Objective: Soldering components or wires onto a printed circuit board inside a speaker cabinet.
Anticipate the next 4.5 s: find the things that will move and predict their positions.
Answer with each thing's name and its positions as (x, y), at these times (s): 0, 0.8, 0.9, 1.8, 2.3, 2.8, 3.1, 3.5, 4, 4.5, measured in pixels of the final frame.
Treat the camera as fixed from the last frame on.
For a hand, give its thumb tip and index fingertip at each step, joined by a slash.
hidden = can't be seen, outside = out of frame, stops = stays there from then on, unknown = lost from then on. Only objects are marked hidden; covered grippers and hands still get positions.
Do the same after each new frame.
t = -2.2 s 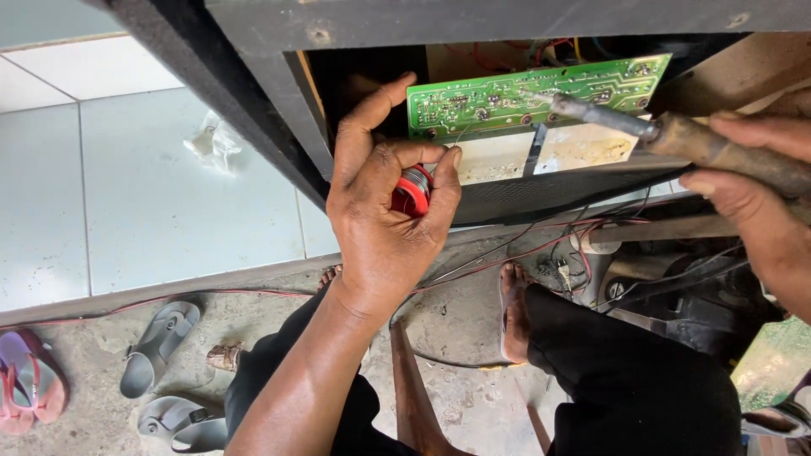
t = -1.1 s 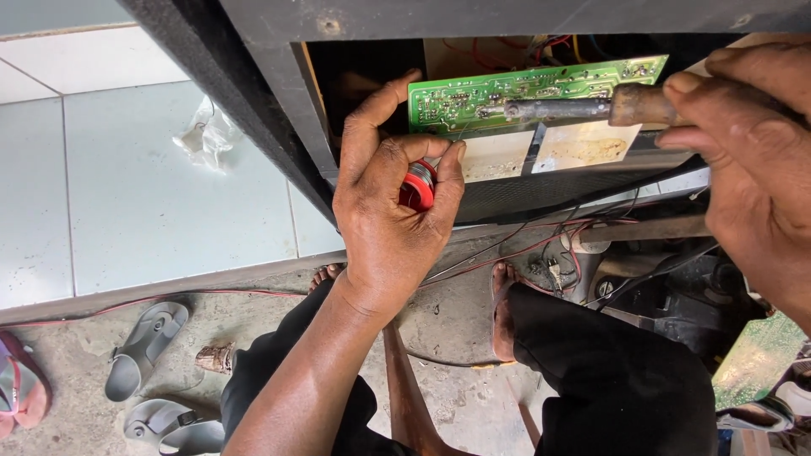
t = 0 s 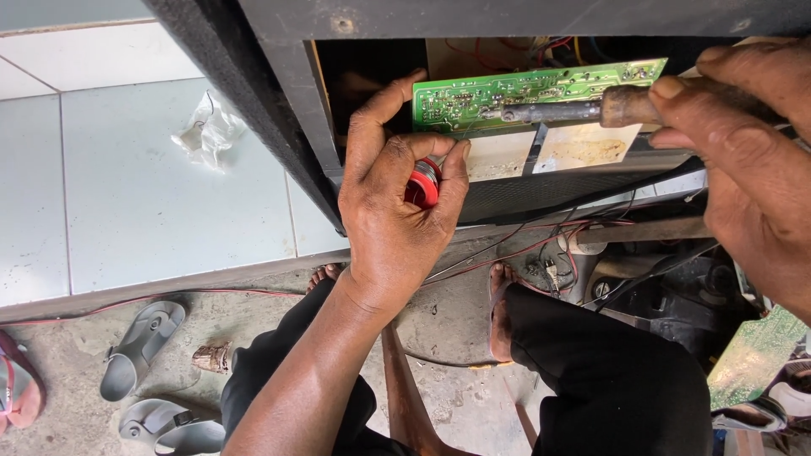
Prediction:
wooden-handled soldering iron: (621, 106) (620, 104) (619, 106) (611, 104) (609, 106) (611, 107) (609, 107) (611, 106) (697, 124) (682, 288)
red spool of solder wire: (424, 184) (427, 181) (428, 181) (429, 173) (432, 168) (430, 186) (426, 186) (425, 186) (420, 194) (461, 241)
left hand: (455, 148)/(447, 150) (459, 141)/(452, 148) (462, 141)/(454, 144) (462, 135)/(458, 139) (465, 130)/(459, 134) (466, 149)/(443, 127) (458, 148)/(438, 125) (457, 148)/(439, 123) (456, 156)/(424, 126) (582, 334)/(576, 320)
right hand: (674, 159)/(663, 95) (675, 156)/(668, 81) (688, 125)/(686, 57) (680, 129)/(653, 82) (681, 158)/(647, 89) (681, 147)/(645, 84) (688, 157)/(644, 93) (694, 131)/(645, 82) (786, 173)/(730, 159) (601, 311)/(585, 292)

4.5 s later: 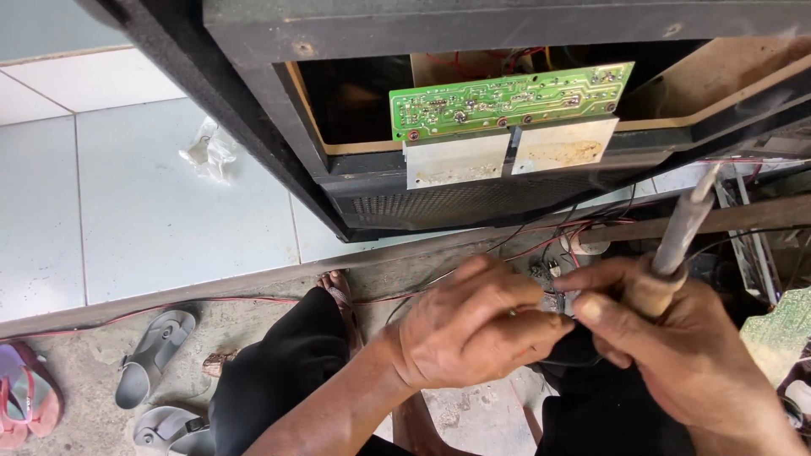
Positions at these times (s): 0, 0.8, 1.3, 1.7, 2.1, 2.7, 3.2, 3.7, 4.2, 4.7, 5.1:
wooden-handled soldering iron: (659, 281) (658, 292) (668, 302) (688, 283) (655, 257) (632, 140) (593, 113) (592, 107) (589, 109) stops
red spool of solder wire: (438, 240) (501, 307) (506, 305) (486, 300) (445, 289) (386, 220) (384, 211) stops
left hand: (558, 327)/(550, 313) (568, 340)/(516, 297) (550, 327)/(528, 292) (545, 310)/(538, 295) (505, 256)/(506, 254) (421, 179)/(406, 205) (415, 169)/(407, 187) (417, 168)/(409, 185) stops
right hand: (583, 306)/(568, 288) (570, 293)/(597, 335) (586, 297)/(612, 347) (599, 279)/(622, 334) (605, 273)/(621, 239) (666, 158)/(674, 117) (642, 122)/(624, 80) (649, 114)/(628, 74) (641, 130)/(624, 77) (639, 126)/(617, 76) (641, 117)/(617, 74)

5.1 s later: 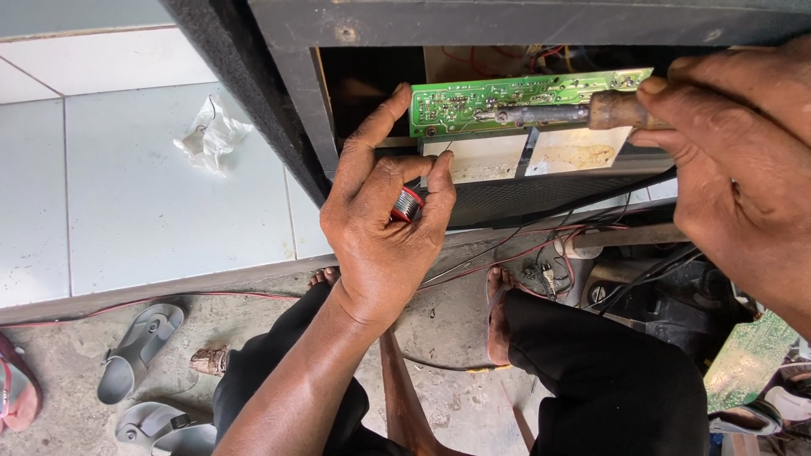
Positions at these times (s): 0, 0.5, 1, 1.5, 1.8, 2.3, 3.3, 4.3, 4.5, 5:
wooden-handled soldering iron: (610, 110) (610, 111) (609, 109) (607, 107) (607, 107) (606, 107) (607, 106) (606, 108) (607, 107) (684, 125)
left hand: (441, 160)/(430, 176) (443, 162)/(432, 177) (444, 163)/(436, 175) (443, 162)/(436, 176) (447, 159)/(438, 169) (436, 159)/(426, 183) (436, 161)/(425, 183) (437, 162)/(427, 184) (436, 165)/(428, 182) (430, 164)/(422, 191)
right hand: (669, 121)/(649, 77) (672, 121)/(649, 75) (669, 133)/(647, 78) (684, 97)/(648, 73) (687, 96)/(647, 74) (683, 94)/(641, 75) (688, 99)/(647, 74) (684, 98)/(645, 75) (686, 100)/(639, 74) (750, 166)/(722, 134)

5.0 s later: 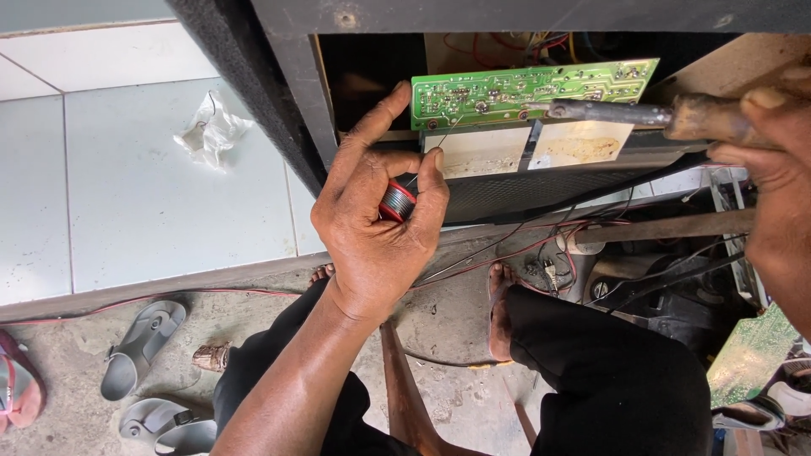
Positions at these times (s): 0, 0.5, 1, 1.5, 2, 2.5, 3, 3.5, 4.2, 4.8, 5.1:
wooden-handled soldering iron: (688, 118) (649, 117) (611, 97) (611, 96) (606, 96) stops
red spool of solder wire: (398, 201) (409, 199) (410, 198) (412, 196) (412, 196) (415, 195) (415, 194) (414, 195) (408, 196) stops
left hand: (430, 158)/(422, 185) (443, 155)/(435, 171) (443, 151)/(433, 174) (446, 152)/(437, 168) (446, 151)/(439, 167) (447, 149)/(438, 169) (449, 150)/(446, 160) (445, 150)/(438, 165) (439, 152)/(434, 165) (439, 153)/(431, 169) (436, 150)/(429, 170)
right hand: (756, 158)/(726, 127) (706, 162)/(695, 96) (649, 151)/(662, 71) (662, 144)/(663, 71) (665, 128)/(633, 72) (669, 140)/(660, 58) (661, 142)/(652, 65) (672, 125)/(664, 56) (689, 146)/(625, 85) (674, 165)/(648, 90) (679, 181)/(645, 87)

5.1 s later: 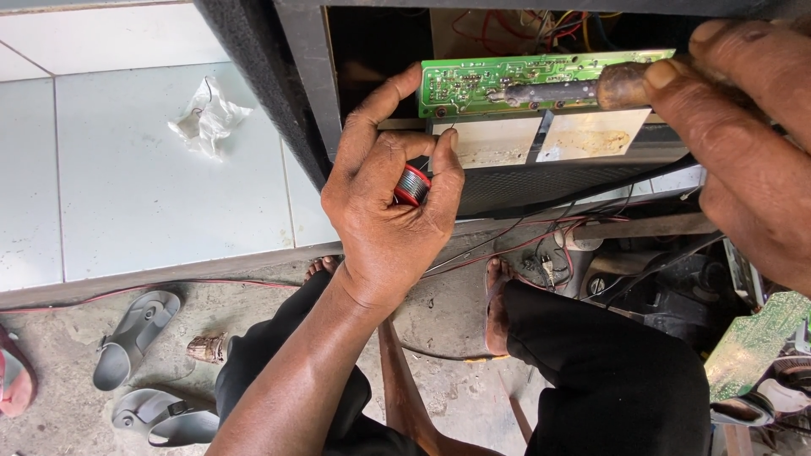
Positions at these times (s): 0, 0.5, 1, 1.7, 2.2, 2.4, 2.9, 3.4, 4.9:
wooden-handled soldering iron: (617, 86) (654, 90) (706, 239) (659, 289) (671, 283) (672, 283) (677, 283) (678, 283) outside
red spool of solder wire: (412, 185) (409, 188) (416, 191) hidden hidden hidden hidden hidden (458, 302)
left hand: (446, 139)/(438, 159) (443, 141)/(433, 169) (447, 146)/(439, 178) (525, 325)/(526, 313) (517, 324)/(509, 328) (516, 323)/(505, 327) (516, 318)/(505, 325) (511, 315)/(502, 324) (462, 300)/(473, 301)
right hand: (693, 175)/(664, 77) (709, 87)/(696, 61) (718, 256)/(729, 241) (653, 306)/(669, 285) (670, 300)/(685, 281) (672, 300)/(686, 281) (675, 301)/(690, 281) (675, 301)/(693, 281) outside

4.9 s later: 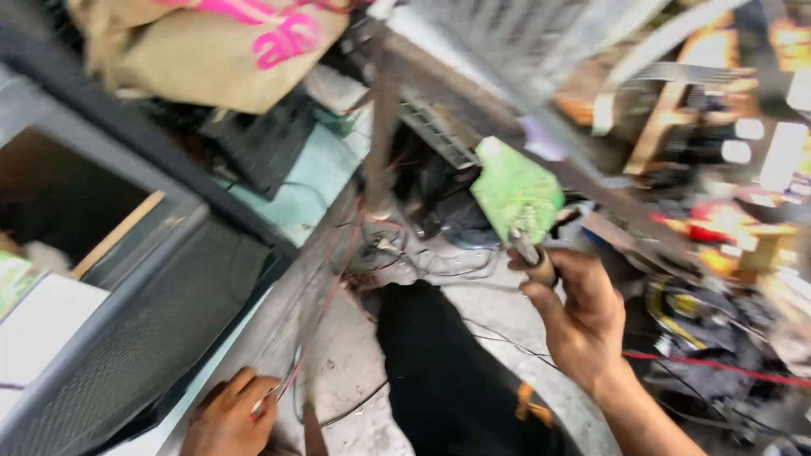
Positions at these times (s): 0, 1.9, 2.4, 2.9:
red spool of solder wire: (260, 408) (285, 396) outside hidden
left hand: (264, 400)/(273, 391) (307, 397)/(292, 375) outside unknown

